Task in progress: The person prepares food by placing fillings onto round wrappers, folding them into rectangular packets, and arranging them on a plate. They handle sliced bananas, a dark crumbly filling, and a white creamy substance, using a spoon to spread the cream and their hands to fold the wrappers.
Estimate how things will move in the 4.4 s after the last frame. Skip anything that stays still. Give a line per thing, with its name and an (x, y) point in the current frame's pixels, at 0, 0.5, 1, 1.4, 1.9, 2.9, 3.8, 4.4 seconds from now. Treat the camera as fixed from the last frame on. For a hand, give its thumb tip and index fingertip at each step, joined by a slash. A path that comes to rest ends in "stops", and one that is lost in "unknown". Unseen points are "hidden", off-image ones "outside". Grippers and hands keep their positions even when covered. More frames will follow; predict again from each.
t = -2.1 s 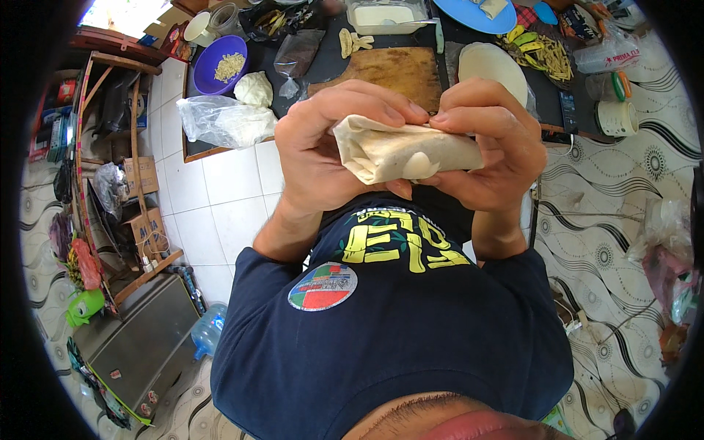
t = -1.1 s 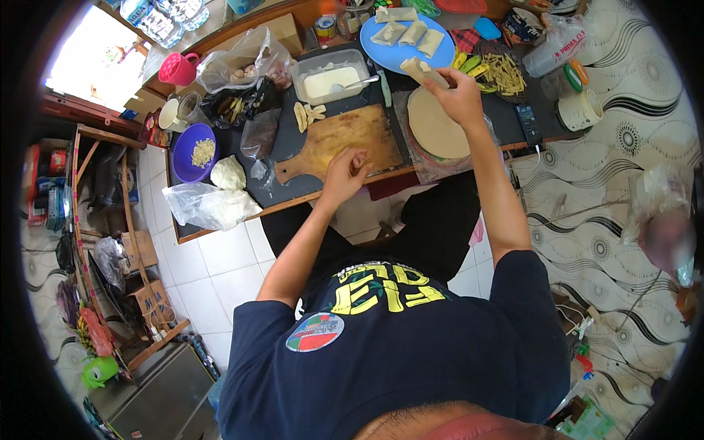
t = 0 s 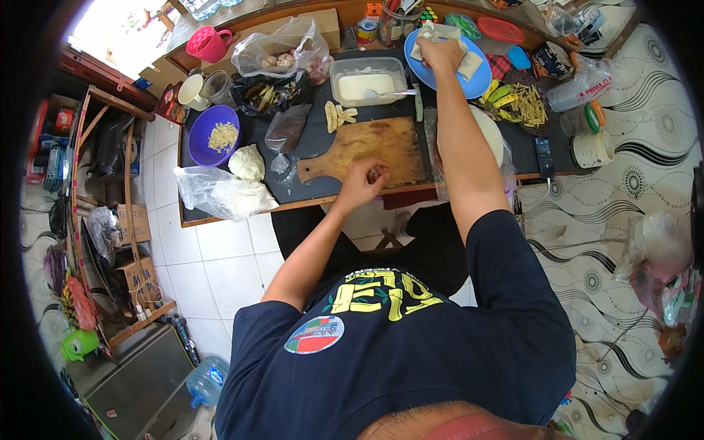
right hand: (418, 39)/(428, 54) (415, 43)/(427, 59) (410, 49)/(427, 53) (409, 48)/(429, 54) (414, 59)/(435, 61) (416, 50)/(434, 47) (402, 53)/(426, 49) (405, 44)/(425, 42)

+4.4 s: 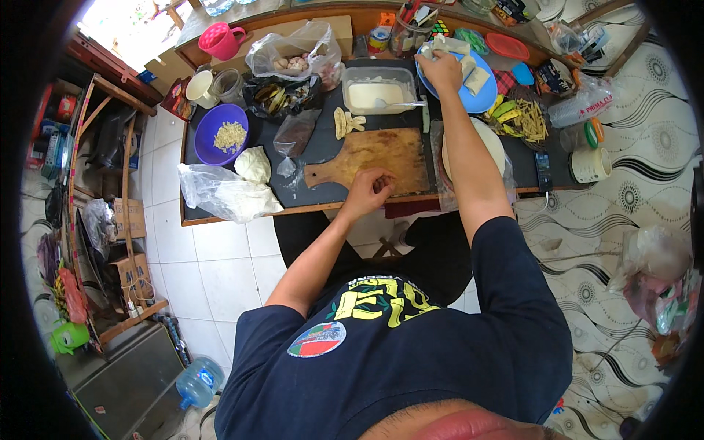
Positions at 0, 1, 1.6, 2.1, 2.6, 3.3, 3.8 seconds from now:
right hand: (414, 56)/(433, 54) (426, 117)/(433, 114) (447, 107)/(455, 109) (422, 59)/(441, 57) (421, 62)/(441, 55) (423, 69)/(449, 60) (484, 158)/(500, 153)

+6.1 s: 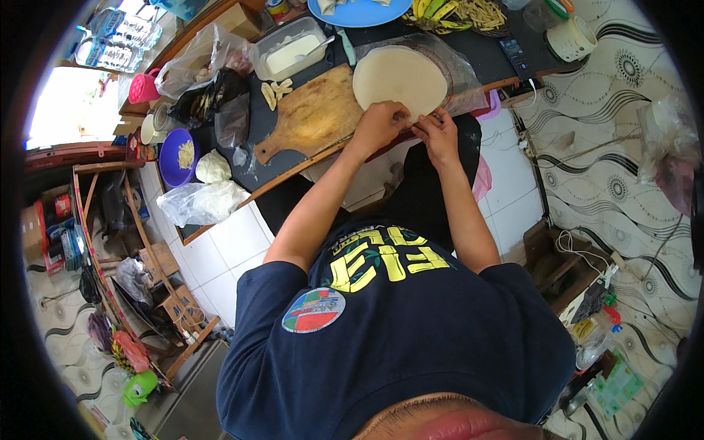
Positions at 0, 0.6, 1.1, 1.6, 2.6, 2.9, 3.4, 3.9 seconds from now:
left hand: (408, 123)/(406, 116) (412, 120)/(410, 113) (406, 111)/(407, 111) (409, 105)/(410, 103) (414, 123)/(419, 117) (416, 126)/(421, 119) (413, 117)/(412, 115) (415, 116)/(415, 113)
right hand: (421, 115)/(426, 108) (419, 114)/(426, 101) (414, 109)/(426, 96) (420, 111)/(426, 93) (425, 113)/(430, 98) (426, 117)/(431, 102) (423, 121)/(429, 108) (421, 120)/(424, 106)

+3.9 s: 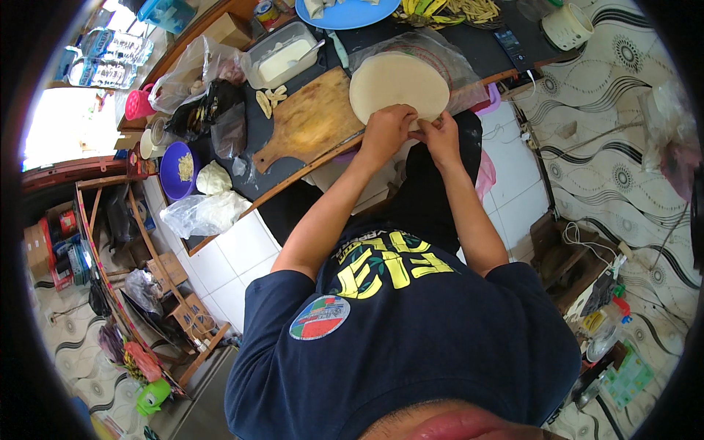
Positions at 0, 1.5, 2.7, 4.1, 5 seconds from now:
stack of round wrappers: (399, 90) (407, 96) (399, 88) (390, 79) (415, 102)
single thin round wrapper: (399, 89) (407, 91) (387, 81) (309, 80) (377, 95)
left hand: (413, 116)/(413, 113) (398, 79)/(396, 77) (347, 54)/(346, 56) (251, 74)/(256, 75) (355, 103)/(334, 98)
right hand: (420, 120)/(422, 105) (425, 114)/(426, 96) (441, 104)/(437, 85) (446, 85)/(437, 65) (455, 103)/(449, 89)

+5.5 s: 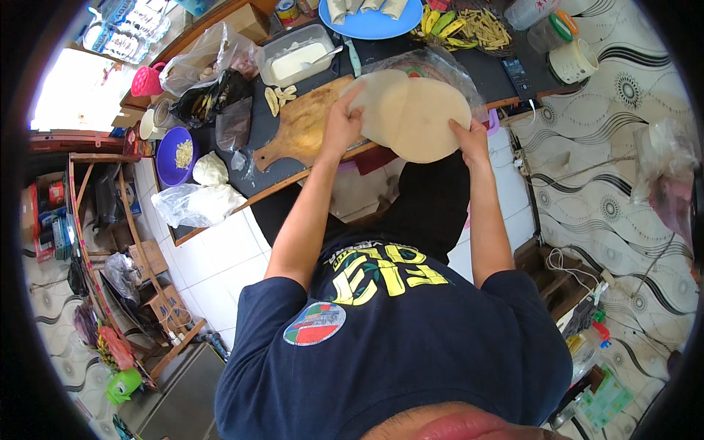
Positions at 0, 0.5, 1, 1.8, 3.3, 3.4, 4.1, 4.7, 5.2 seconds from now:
stack of round wrappers: (422, 120) (429, 106) (430, 101) (416, 85) stops
single thin round wrapper: (387, 106) (361, 95) (308, 96) (292, 125) (327, 124) stops
long banana slice: (273, 101) (273, 101) (273, 101) (273, 101) (273, 101) (273, 101) (274, 95) (282, 110) (312, 134)
long banana slice: (269, 102) (269, 102) (269, 102) (269, 102) (269, 102) (269, 102) (271, 96) (277, 113) (305, 138)
left hand: (360, 103)/(361, 86) (332, 93)/(339, 82) (274, 96)/(279, 83) (279, 122)/(287, 105) (283, 120)/(270, 110) (279, 112)/(265, 104) (282, 98)/(273, 97) (297, 110)/(294, 109) (321, 134)/(318, 123)
right hand: (449, 120)/(450, 115) (459, 112)/(457, 104) (460, 97)/(457, 88) (441, 100)/(444, 92) (366, 112)/(371, 91) (366, 118)/(370, 98) (381, 151)/(382, 134) (326, 125)/(328, 109) (309, 123)/(319, 112)

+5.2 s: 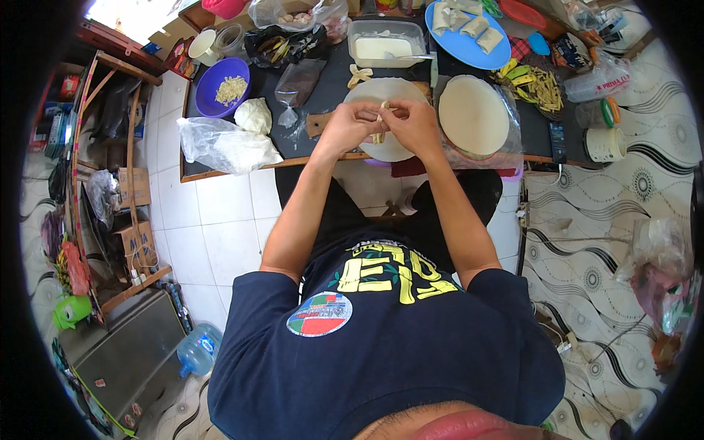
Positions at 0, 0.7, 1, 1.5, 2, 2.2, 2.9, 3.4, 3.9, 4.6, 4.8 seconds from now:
long banana slice: (376, 122) (373, 117) (360, 112) (343, 75) stops
left hand: (385, 125)/(383, 114) (377, 117)/(378, 107) (363, 109)/(362, 101) (343, 76)/(340, 67) (356, 89)/(352, 76) (372, 120)/(370, 106) (373, 129)/(372, 113) (376, 130)/(374, 114) (380, 135)/(379, 119) (368, 128)/(364, 116) (316, 96)/(304, 90)
right hand: (379, 110)/(388, 104) (395, 104)/(385, 98) (395, 107)/(388, 104) (390, 109)/(391, 98) (390, 112)/(392, 101) (389, 112)/(391, 101) (389, 110)/(391, 101) (389, 107)/(391, 101) (394, 108)/(393, 99) (398, 115)/(398, 106) (398, 120)/(397, 110)

